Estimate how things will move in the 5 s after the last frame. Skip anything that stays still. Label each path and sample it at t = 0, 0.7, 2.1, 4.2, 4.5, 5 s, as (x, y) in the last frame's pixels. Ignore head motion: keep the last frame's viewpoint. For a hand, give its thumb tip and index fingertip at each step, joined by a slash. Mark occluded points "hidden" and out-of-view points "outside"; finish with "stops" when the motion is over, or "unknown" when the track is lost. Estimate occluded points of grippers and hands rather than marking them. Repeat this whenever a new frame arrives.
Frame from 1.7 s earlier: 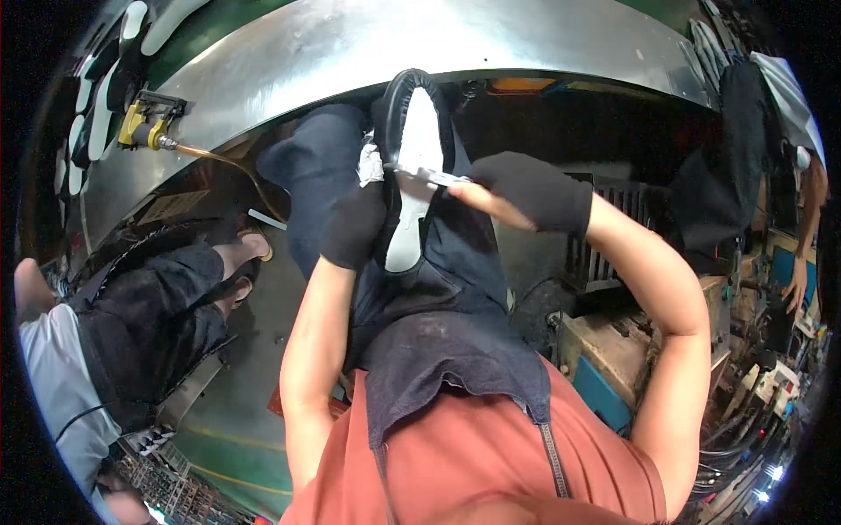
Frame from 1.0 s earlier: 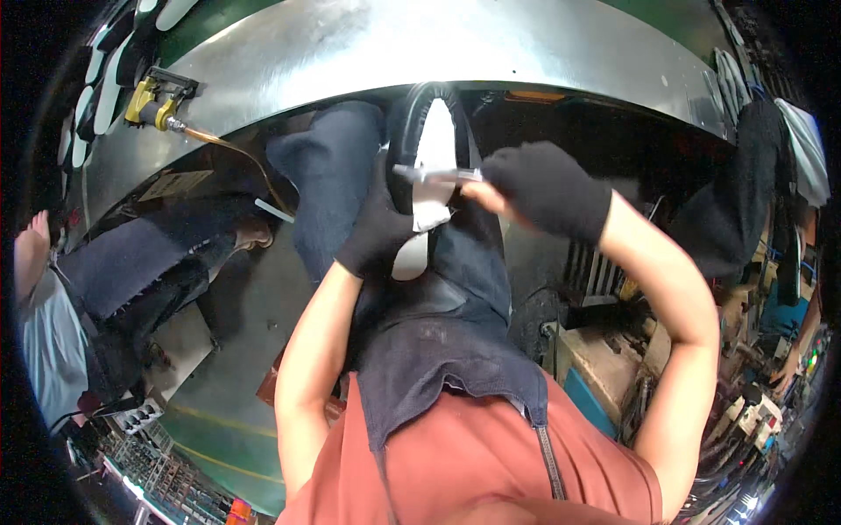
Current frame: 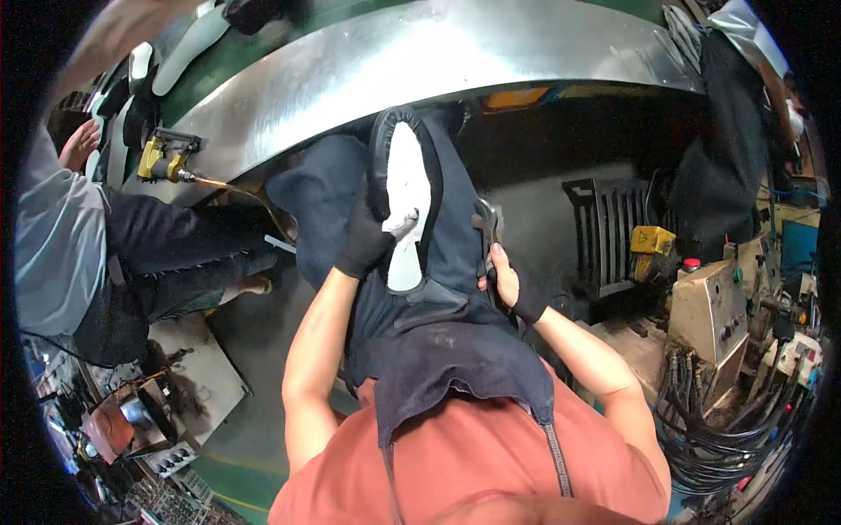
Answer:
metal lasting pliers: (490, 236) (452, 191) (452, 192) (395, 217) (396, 208) (410, 254)
black shoe with white insole: (406, 197) outside outside hidden hidden hidden
black shoe with white insole: hidden outside (307, 197) (324, 181) (326, 180) (311, 179)
left hand: (411, 216)/(394, 180) outside (332, 190)/(308, 155) (315, 145)/(347, 135) (317, 144)/(340, 129) (329, 184)/(361, 179)
right hand: (496, 243)/(476, 269) (458, 191)/(449, 218) (463, 215)/(446, 248) (405, 219)/(388, 234) (412, 208)/(397, 254) (400, 270)/(391, 253)

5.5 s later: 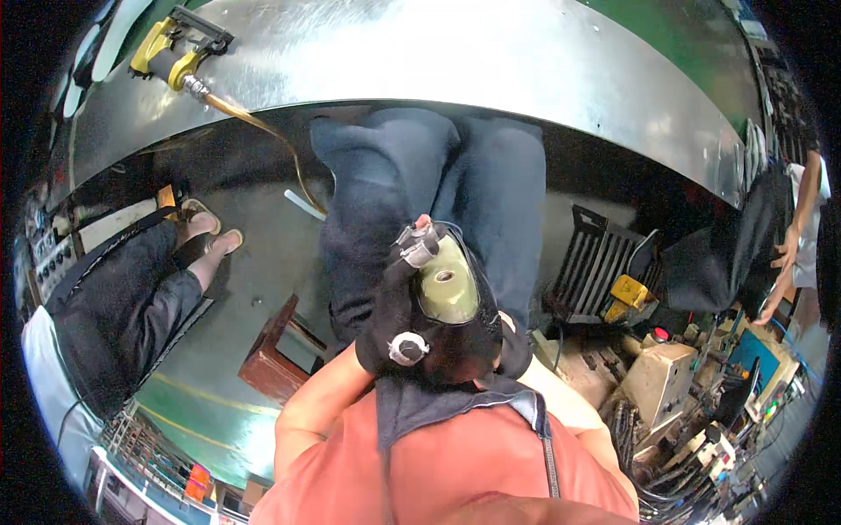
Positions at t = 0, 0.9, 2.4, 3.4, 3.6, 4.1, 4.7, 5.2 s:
metal lasting pliers: (470, 299) (470, 338) (538, 229) (508, 260) (520, 268) (531, 269) (549, 268) (489, 252)
black shoe with white insole: (453, 302) (466, 291) (496, 239) (477, 229) (480, 224) (469, 244) (483, 205) (479, 190)
left hand: (447, 286)/(425, 233) (464, 284)/(481, 238) (480, 263)/(468, 212) (456, 299)/(428, 254) (465, 269)/(460, 248) (447, 316)/(413, 252) (462, 251)/(432, 192) (460, 250)/(444, 202)
right hand: (470, 356)/(474, 328) (450, 333)/(441, 304) (553, 245)/(557, 253) (513, 272)/(514, 277) (532, 278)/(528, 289) (543, 287)/(536, 295) (557, 289)/(550, 297) (503, 265)/(525, 247)

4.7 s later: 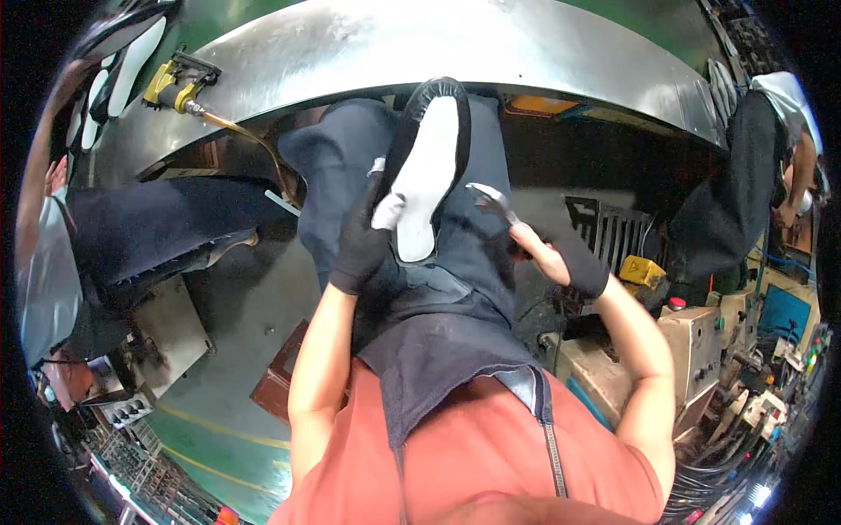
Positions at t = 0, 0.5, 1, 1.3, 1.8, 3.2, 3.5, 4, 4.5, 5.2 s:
metal lasting pliers: (502, 213) (442, 211) (433, 215) (455, 227) (463, 189) (456, 162) (451, 181) (432, 190) (472, 216) (454, 173)
black shoe with white insole: (427, 168) (415, 158) (410, 148) (395, 152) (422, 161) (431, 157) (433, 157) (421, 157) (405, 93) outside
left hand: (413, 210)/(383, 166) (413, 211)/(397, 176) (403, 205)/(387, 160) (388, 183)/(378, 161) (393, 146)/(411, 137) (442, 199)/(423, 146) (437, 212)/(416, 150) (427, 200)/(411, 147) (408, 44)/(415, 35) outside
right hand: (513, 229)/(515, 247) (457, 220)/(479, 203) (448, 228)/(465, 225) (475, 249)/(489, 239) (481, 212)/(494, 211) (478, 196)/(486, 192) (460, 211)/(473, 207) (451, 216)/(464, 212) (476, 217)/(463, 226) (456, 162)/(451, 158)

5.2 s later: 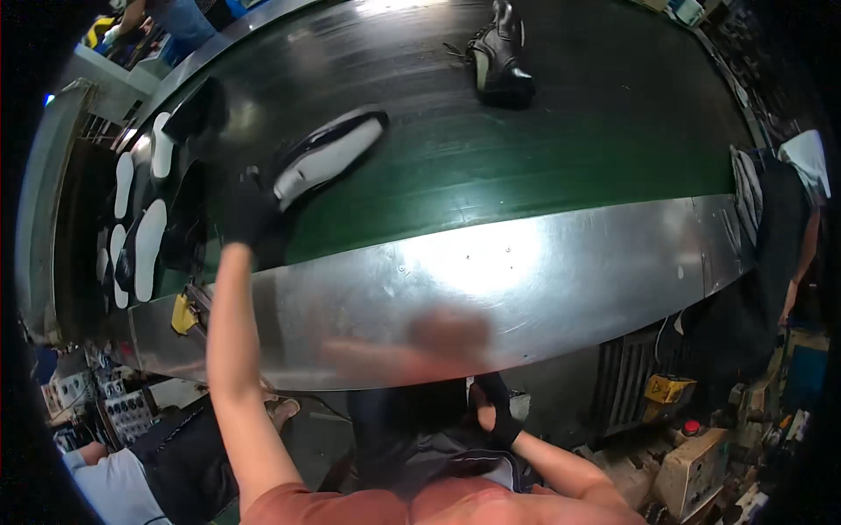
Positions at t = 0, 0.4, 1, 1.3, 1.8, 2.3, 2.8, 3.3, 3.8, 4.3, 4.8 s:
metal lasting pliers: (473, 394) (474, 389) (500, 463) (452, 468) (440, 465) (437, 479) (433, 465) (439, 484) (458, 460) (479, 431) (488, 453)
black shoe with white insole: (328, 156) (305, 180) (422, 499) (425, 465) (418, 467) (417, 475) (411, 475) (404, 506) (418, 510) (444, 441) (455, 447)
left hand: (294, 189)/(264, 164) (292, 238)/(290, 225) (419, 478)/(416, 465) (412, 426)/(413, 408) (373, 428)/(415, 416) (380, 434)/(412, 424) (398, 438)/(416, 426) (385, 499)/(415, 479) (403, 508)/(394, 457) (434, 434)/(414, 411) (460, 460)/(427, 436)
right hand: (474, 387)/(471, 375) (478, 395)/(473, 385) (500, 480)/(481, 481) (460, 483)/(445, 484) (454, 461)/(426, 480) (459, 475)/(420, 489) (444, 471)/(416, 480) (437, 492)/(426, 482) (463, 522)/(463, 509) (488, 435)/(474, 449) (501, 468)/(518, 460)

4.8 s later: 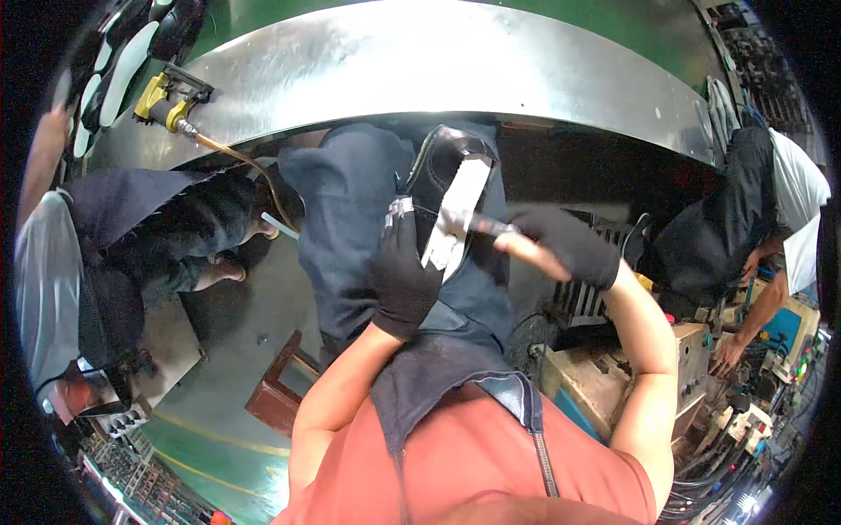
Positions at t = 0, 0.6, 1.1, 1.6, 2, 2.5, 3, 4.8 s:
metal lasting pliers: (484, 226) (450, 226) (457, 244) (486, 247) (471, 266) (480, 263) (492, 242) (474, 262)
black shoe with white insole: (447, 203) (425, 199) (434, 203) (435, 195) (437, 200) (440, 204) (435, 214) (436, 191)
left hand: (446, 244)/(406, 206) (416, 214)/(384, 179) (435, 261)/(390, 206) (433, 251)/(395, 230) (443, 281)/(385, 232) (440, 285)/(385, 236) (419, 300)/(374, 240) (417, 205)/(409, 177)
right hand: (503, 242)/(519, 244) (474, 239)/(493, 234) (472, 269)/(477, 259) (496, 270)/(501, 282) (471, 290)/(474, 292) (474, 290)/(470, 295) (492, 266)/(486, 283) (491, 288)/(514, 274)

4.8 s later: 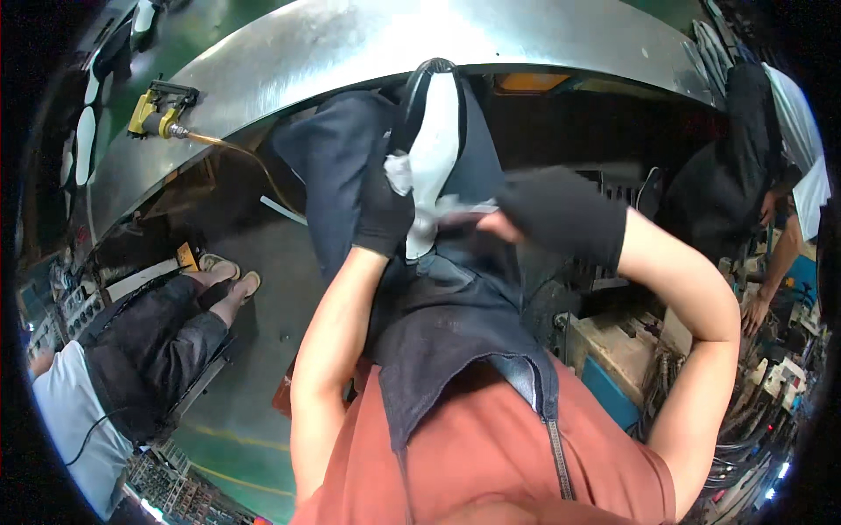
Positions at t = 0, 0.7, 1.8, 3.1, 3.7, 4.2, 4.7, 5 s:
metal lasting pliers: (467, 210) (407, 275) (477, 191) (460, 146) (453, 159) (453, 158) (463, 142) (472, 137)
black shoe with white insole: (428, 155) (427, 151) (423, 161) outside outside stops
black shoe with white insole: hidden hidden hidden outside outside outside outside (286, 129)
left hand: (408, 168)/(396, 141) (443, 208)/(393, 147) (410, 175)/(410, 155) outside outside outside outside (334, 159)/(333, 136)
right hand: (488, 235)/(513, 219) (441, 268)/(464, 235) (492, 214)/(508, 217) (470, 143)/(458, 166) (455, 137)/(451, 162) (457, 146)/(448, 173) (469, 133)/(454, 162) (481, 148)/(459, 187)

